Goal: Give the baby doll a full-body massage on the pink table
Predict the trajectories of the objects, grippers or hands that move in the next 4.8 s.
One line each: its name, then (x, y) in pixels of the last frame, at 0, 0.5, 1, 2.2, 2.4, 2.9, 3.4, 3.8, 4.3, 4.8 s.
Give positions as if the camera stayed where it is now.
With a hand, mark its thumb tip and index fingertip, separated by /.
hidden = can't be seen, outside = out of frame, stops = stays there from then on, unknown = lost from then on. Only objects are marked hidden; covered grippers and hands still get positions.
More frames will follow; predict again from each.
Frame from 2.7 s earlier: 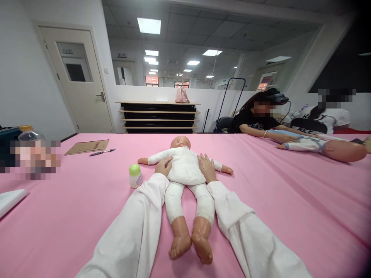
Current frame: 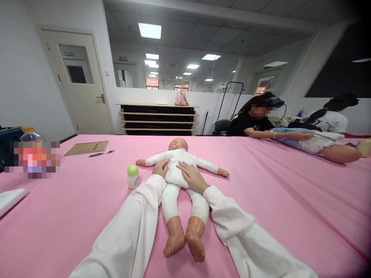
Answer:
left hand: (167, 164)/(170, 161) (179, 178)/(182, 178) (181, 181)/(186, 178) (178, 174)/(182, 170) (180, 176)/(185, 171) (178, 174)/(180, 170) (177, 172)/(178, 164) stops
right hand: (182, 172)/(175, 166) (184, 172)/(178, 167) (185, 175)/(177, 167) (185, 172)/(180, 169) (184, 173)/(178, 170) (186, 172)/(184, 167) (183, 179)/(183, 166) (198, 222)/(186, 211) (166, 195)/(160, 179) (172, 234)/(168, 237)

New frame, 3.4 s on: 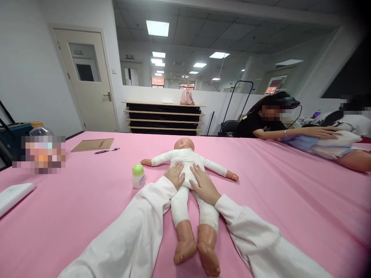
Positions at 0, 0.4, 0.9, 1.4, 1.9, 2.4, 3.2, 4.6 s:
left hand: (184, 174)/(184, 165) (183, 173)/(184, 165) (182, 172)/(184, 165) (184, 174)/(186, 165) (199, 177)/(190, 190) (186, 161)/(188, 154) (189, 164)/(188, 165) (188, 165)/(188, 166)
right hand: (190, 181)/(190, 167) (208, 230)/(195, 217) (172, 197)/(166, 180) (180, 242)/(175, 244) (185, 199)/(177, 199) (189, 162)/(187, 155) (192, 163)/(189, 163) (191, 165)/(189, 161)

